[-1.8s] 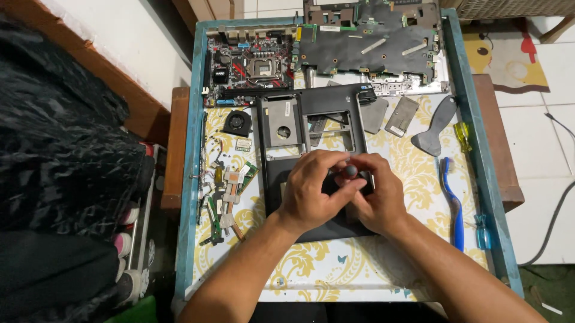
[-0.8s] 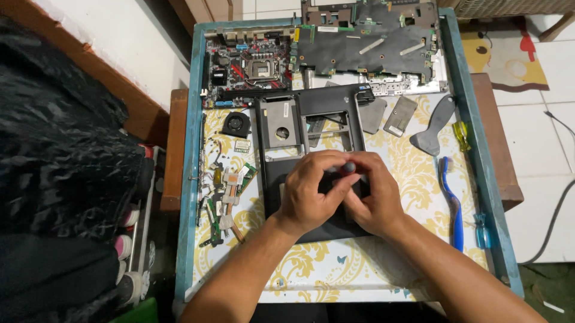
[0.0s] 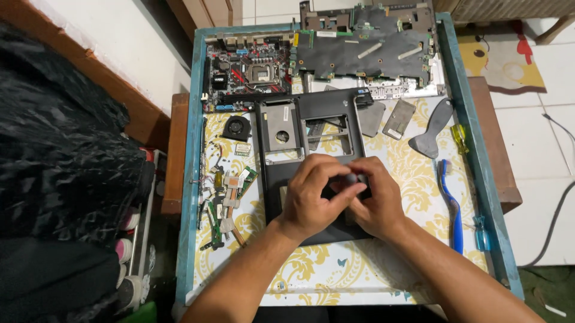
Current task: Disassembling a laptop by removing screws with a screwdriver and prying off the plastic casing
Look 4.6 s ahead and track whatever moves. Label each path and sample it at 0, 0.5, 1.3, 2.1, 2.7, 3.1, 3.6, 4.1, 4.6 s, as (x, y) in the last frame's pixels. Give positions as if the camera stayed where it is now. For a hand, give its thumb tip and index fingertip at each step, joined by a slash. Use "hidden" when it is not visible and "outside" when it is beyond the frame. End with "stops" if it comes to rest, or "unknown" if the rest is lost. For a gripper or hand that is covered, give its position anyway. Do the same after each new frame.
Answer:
red-handled screwdriver: (349, 179) (345, 171) (348, 169) (395, 142) (377, 154) (365, 160) (360, 172) (338, 186) (352, 181)
left hand: (360, 182)/(347, 167) (349, 174)/(346, 156) (354, 175)/(344, 162) (338, 174)/(344, 163) (338, 177)/(344, 162) (348, 179)/(355, 140) (345, 177)/(356, 154) (323, 158)/(325, 153) (313, 172)/(309, 151)
right hand: (343, 186)/(353, 164) (347, 183)/(354, 158) (346, 181)/(353, 156) (387, 147)/(424, 118) (366, 160)/(397, 130) (363, 170)/(376, 147) (357, 176)/(363, 162) (336, 192)/(357, 168) (349, 186)/(365, 164)

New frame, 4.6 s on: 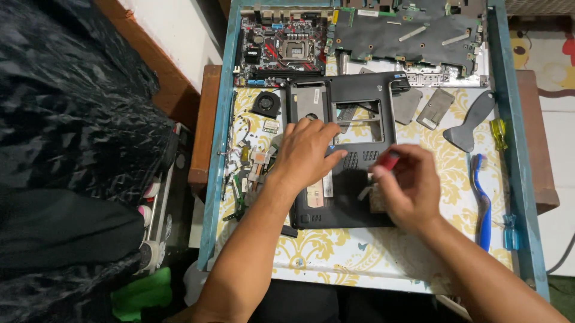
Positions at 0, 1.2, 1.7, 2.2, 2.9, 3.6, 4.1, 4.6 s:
red-handled screwdriver: (382, 167) (418, 139) (451, 147) (444, 152) (461, 142) (478, 132) (411, 152) (402, 156)
black laptop bottom casing: (341, 153) (364, 176) (352, 129) (353, 96) (367, 156) (364, 161) (370, 171) (369, 172)
left hand: (340, 155)/(337, 133) (365, 177)/(357, 146) (345, 136)/(328, 118) (329, 122)/(303, 102) (338, 128)/(322, 107) (329, 132)/(326, 117) (340, 144)/(340, 127) (340, 148)/(339, 129)
right hand: (378, 171)/(398, 150) (424, 135)/(451, 118) (466, 137)/(477, 125) (412, 137)/(446, 123) (436, 141)/(422, 141) (469, 134)/(495, 92) (399, 150)/(417, 131) (387, 154)/(405, 138)

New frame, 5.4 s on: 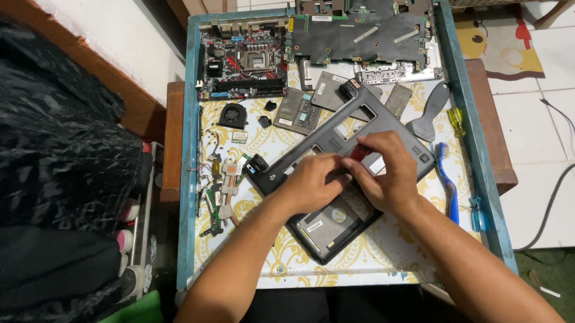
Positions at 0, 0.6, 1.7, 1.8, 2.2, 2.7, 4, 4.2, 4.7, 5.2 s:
red-handled screwdriver: (357, 156) (358, 157) (354, 159) (351, 153) (351, 160) (345, 162) (353, 154) (352, 163) (352, 158) (353, 155)
left hand: (347, 177)/(354, 167) (346, 174)/(347, 173) (354, 171)/(348, 170) (350, 170)/(345, 175) (347, 178)/(343, 173) (343, 172)/(345, 171) (347, 163)/(353, 159) (350, 172)/(348, 161) (349, 174)/(345, 169) (346, 169)/(346, 167)
right hand: (346, 159)/(361, 136) (343, 162)/(376, 126) (346, 163)/(370, 131) (353, 159)/(371, 131) (343, 166)/(355, 144) (344, 163)/(344, 146) (358, 158)/(356, 134) (341, 169)/(349, 141) (350, 165)/(351, 135) (350, 163)/(354, 131)

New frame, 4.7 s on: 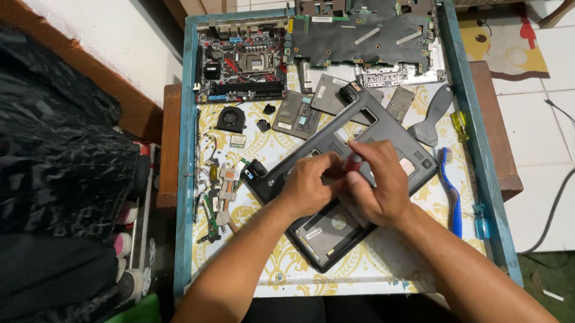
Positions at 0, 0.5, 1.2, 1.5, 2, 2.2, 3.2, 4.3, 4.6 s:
right hand: (350, 172)/(351, 142) (350, 170)/(355, 137) (341, 170)/(353, 139) (342, 169)/(359, 138) (343, 168)/(353, 142) (339, 169)/(350, 148) (347, 170)/(353, 146) (358, 167)/(356, 140) (345, 169)/(352, 140)

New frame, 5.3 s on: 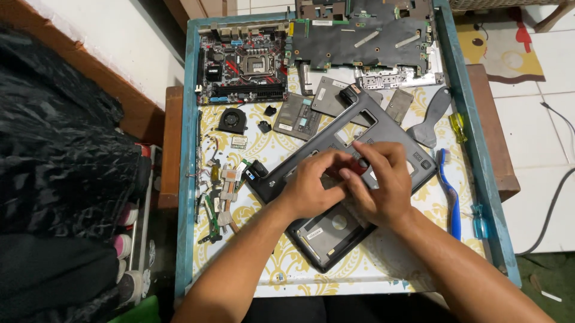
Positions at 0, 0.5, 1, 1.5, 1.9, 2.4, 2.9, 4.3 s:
red-handled screwdriver: (356, 168) (354, 164) (353, 158) (353, 158) (346, 166) (348, 163) (358, 152) (363, 156)
black laptop bottom casing: (341, 179) (341, 179) (341, 179) (341, 179) (341, 179) (341, 179) (342, 178) (342, 142)
left hand: (354, 181)/(354, 164) (350, 175)/(353, 166) (348, 173)/(353, 164) (354, 173)/(350, 170) (349, 184)/(349, 170) (344, 178)/(345, 169) (316, 165)/(319, 136) (293, 137)/(293, 133)
right hand: (347, 171)/(358, 141) (358, 169)/(355, 137) (357, 165)/(358, 139) (351, 168)/(358, 139) (338, 175)/(351, 146) (342, 171)/(353, 141) (359, 160)/(365, 133) (355, 161)/(368, 137)

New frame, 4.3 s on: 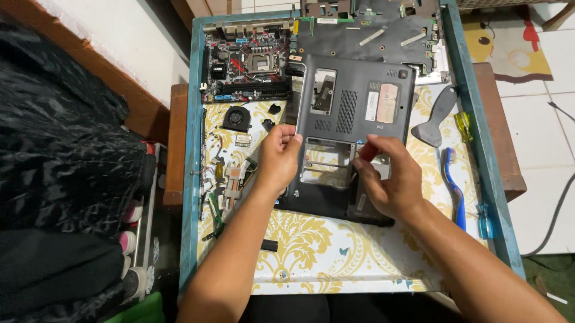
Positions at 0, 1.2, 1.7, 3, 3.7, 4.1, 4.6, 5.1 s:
red-handled screwdriver: (366, 154) (346, 173) (353, 171) (355, 170) (354, 169) (356, 176) (351, 177) (345, 177)
black laptop bottom casing: (345, 141) (345, 154) stops
left hand: (296, 135)/(296, 131) (345, 190)/(356, 173) (349, 188)/(351, 181) (345, 182)/(347, 173) (349, 183)/(357, 162) (352, 192)/(354, 177) (352, 186)/(351, 176) (350, 193)/(340, 176)
right hand: (358, 160)/(371, 135) (341, 180)/(347, 159) (357, 174)/(346, 151) (340, 175)/(354, 144) (353, 177)/(360, 144) (347, 181)/(350, 153) (345, 181)/(348, 159) (339, 187)/(347, 158)

